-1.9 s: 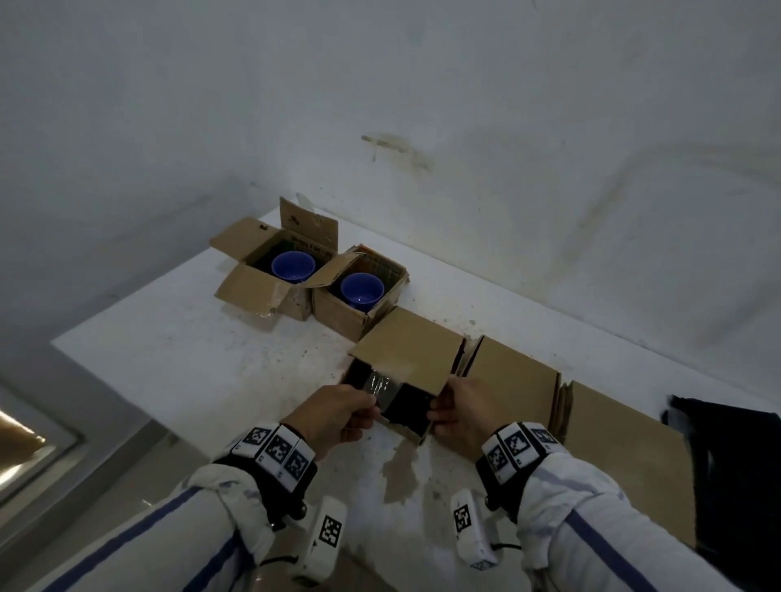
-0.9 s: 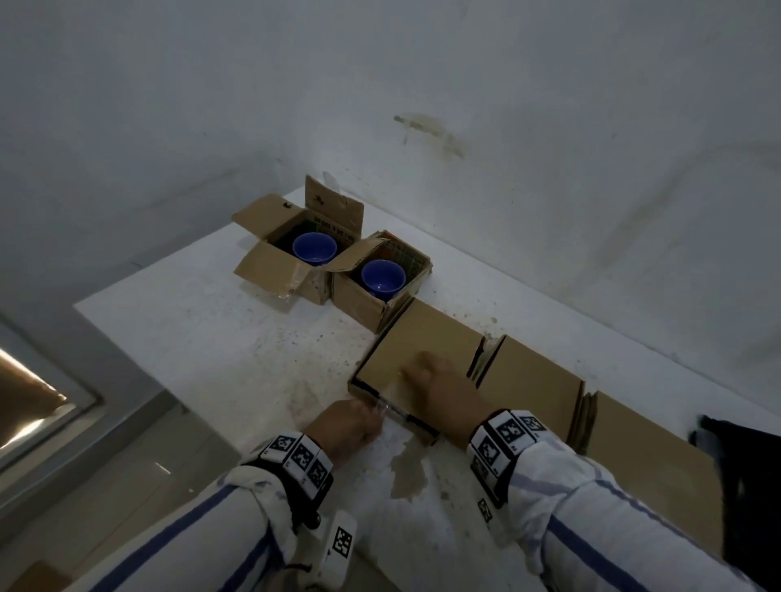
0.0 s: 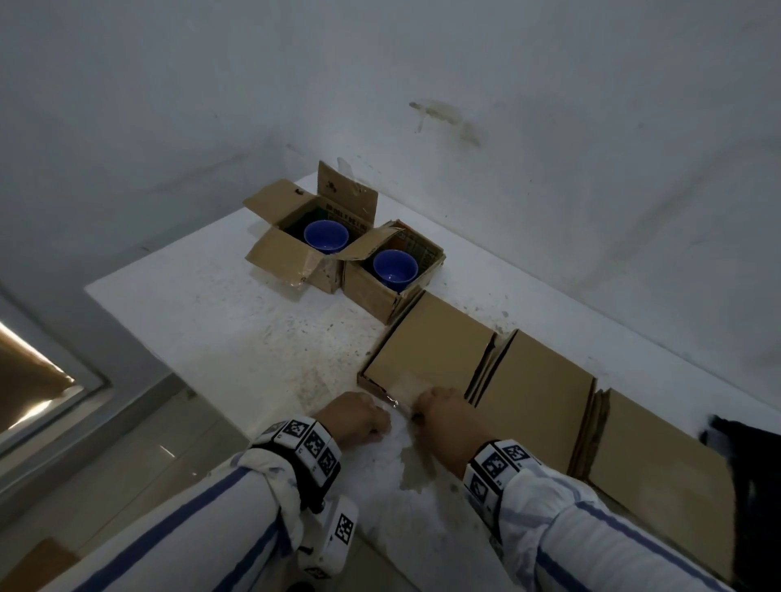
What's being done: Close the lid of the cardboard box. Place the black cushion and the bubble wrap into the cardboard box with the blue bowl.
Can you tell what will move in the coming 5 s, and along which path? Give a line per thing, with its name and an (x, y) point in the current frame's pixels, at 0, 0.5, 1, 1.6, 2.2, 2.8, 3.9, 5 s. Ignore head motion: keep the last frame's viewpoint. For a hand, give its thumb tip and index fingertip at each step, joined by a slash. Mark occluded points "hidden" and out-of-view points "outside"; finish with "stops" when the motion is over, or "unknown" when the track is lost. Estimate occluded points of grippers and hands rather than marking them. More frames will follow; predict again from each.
flat cardboard box with lid: (428, 354) (428, 348) (436, 330) (445, 320) (444, 321) (447, 308) (449, 333) (435, 340)
left hand: (384, 424)/(385, 421) (395, 412)/(386, 411) (424, 354)/(429, 349) (434, 328)/(436, 326) (431, 325)/(444, 323) (440, 306)/(457, 314) (416, 359)/(416, 369) (759, 462)/outside
right hand: (428, 419)/(421, 408) (425, 399)/(443, 407) (460, 352)/(477, 344) (466, 335)/(485, 324) (456, 328)/(467, 314) (456, 303)/(473, 305) (447, 381)/(447, 385) (763, 510)/outside

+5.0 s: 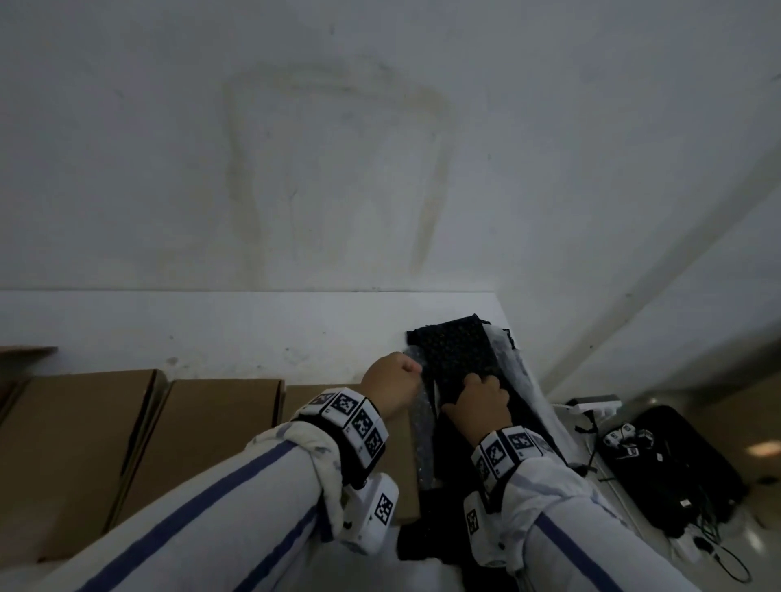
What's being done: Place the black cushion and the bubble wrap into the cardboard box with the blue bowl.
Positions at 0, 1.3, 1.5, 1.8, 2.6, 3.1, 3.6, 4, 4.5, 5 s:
small black cushion piece: (458, 360) outside outside outside outside hidden hidden hidden hidden hidden
small black cushion piece: hidden hidden hidden hidden hidden hidden (448, 363) (439, 364) (230, 361) outside
left hand: (415, 375)/(425, 375) outside outside outside outside (131, 408)/(151, 379) (373, 412)/(383, 388) (386, 414)/(393, 376) (213, 351)/(206, 361) outside
right hand: (446, 402)/(469, 384) outside outside outside outside (164, 399)/(158, 396) (443, 423)/(461, 403) (452, 404)/(455, 408) (208, 345)/(204, 347) outside

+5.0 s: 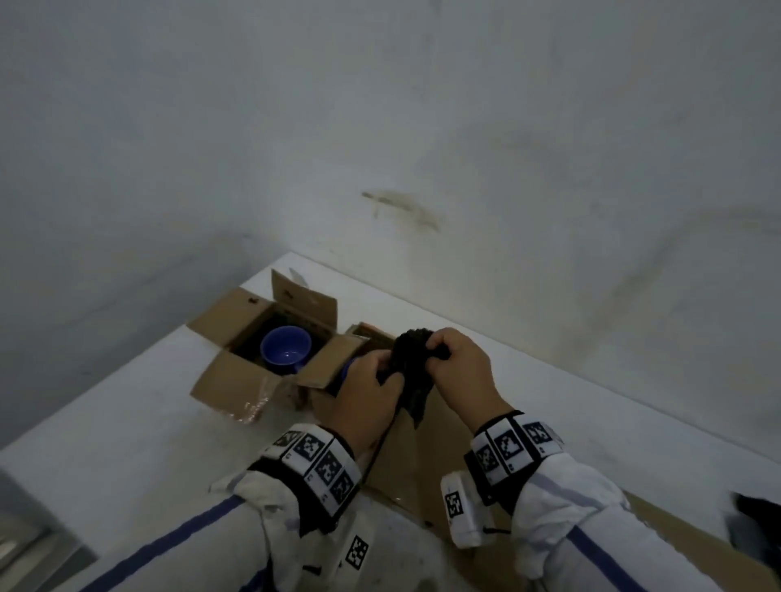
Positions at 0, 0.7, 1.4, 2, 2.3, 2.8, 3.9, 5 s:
small open cardboard box with blue bowl: (360, 372) (360, 372) (360, 372) (360, 372) (360, 372) (360, 372) (360, 372) (361, 401)
small black cushion piece: (412, 366) (374, 378) (382, 376) stops
narrow black cushion piece: hidden hidden hidden outside outside (748, 488) (338, 395) (309, 408)
left hand: (399, 372)/(403, 359) (376, 402)/(355, 350) (464, 418)/(464, 381) (744, 588)/(740, 540) outside (739, 515)/(729, 467) (325, 398)/(324, 408) (299, 414)/(307, 398)
right hand: (429, 361)/(423, 348) (384, 369)/(384, 357) (473, 389)/(465, 383) outside outside (736, 480)/(724, 439) (334, 403)/(336, 394) (308, 425)/(301, 427)

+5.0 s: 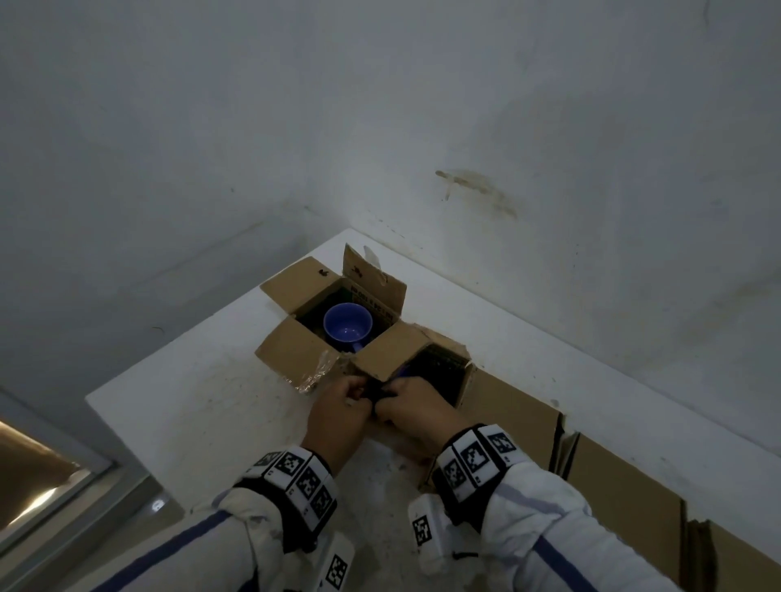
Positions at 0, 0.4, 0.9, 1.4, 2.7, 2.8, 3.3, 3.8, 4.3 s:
small open cardboard box with blue bowl: (417, 388) (421, 389) (418, 391) (419, 394) (394, 375) (394, 375) (394, 375) (394, 375) (411, 404)
clear bubble wrap piece: hidden hidden hidden hidden outside outside outside (565, 407) (417, 351)
left hand: (366, 397)/(373, 381) (375, 359)/(378, 369) (362, 344)/(366, 355) (374, 339)/(371, 354) outside outside outside (523, 368)/(521, 374) (367, 375)/(372, 375)
right hand: (377, 409)/(371, 410) (372, 416)/(368, 409) (379, 395)/(372, 387) (403, 384)/(384, 383) outside outside outside (527, 413)/(520, 353) (433, 345)/(442, 322)

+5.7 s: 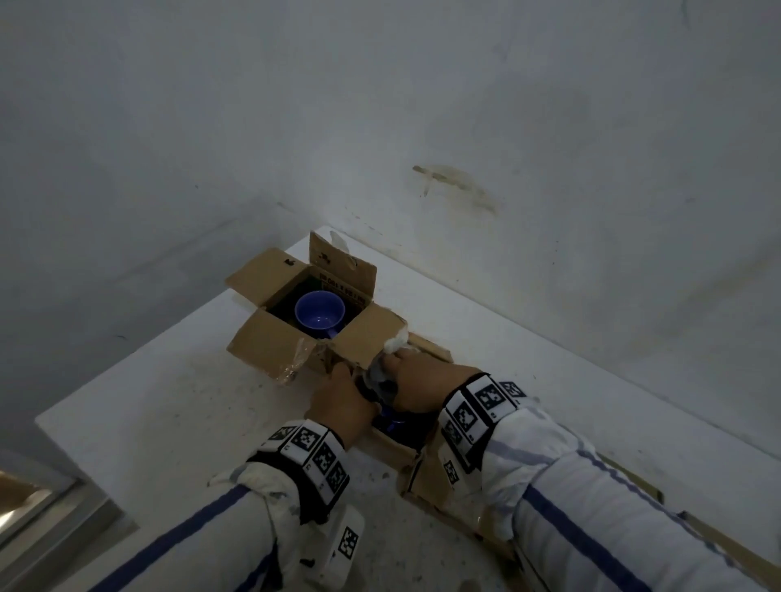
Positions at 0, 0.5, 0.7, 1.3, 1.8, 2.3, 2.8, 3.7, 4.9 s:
large black cushion sheet: outside outside outside outside outside outside outside outside (415, 402)
left hand: (373, 402)/(354, 379) (375, 403)/(354, 348) (374, 400)/(357, 337) (375, 399)/(371, 359) (379, 404)/(365, 378) (521, 421)/(512, 413) outside outside (385, 359)/(382, 330)
right hand: (390, 397)/(386, 357) (388, 389)/(380, 373) unknown

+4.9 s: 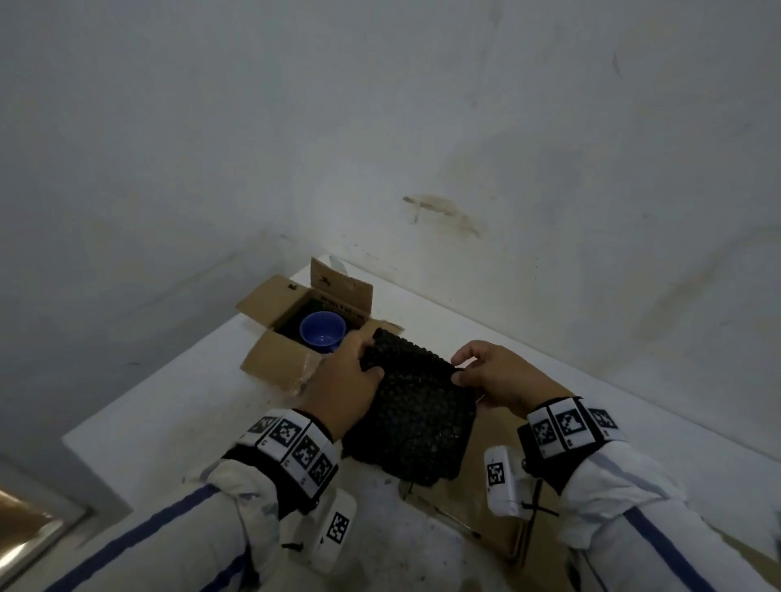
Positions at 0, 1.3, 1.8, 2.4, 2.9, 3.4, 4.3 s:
large black cushion sheet: (412, 409) (397, 396) (396, 399) (400, 401) (401, 399) (395, 400) (408, 402)
left hand: (382, 366)/(379, 340) (393, 419)/(385, 409) (391, 425)/(386, 425) (379, 412)/(376, 402) (385, 409)/(384, 399) (374, 412)/(369, 415) (548, 431)/(538, 423)
right hand: (454, 378)/(455, 369) (404, 389)/(392, 359) (399, 404)/(395, 383) (417, 405)/(407, 379) (404, 399)/(404, 382) (402, 410)/(388, 378) (553, 433)/(543, 421)

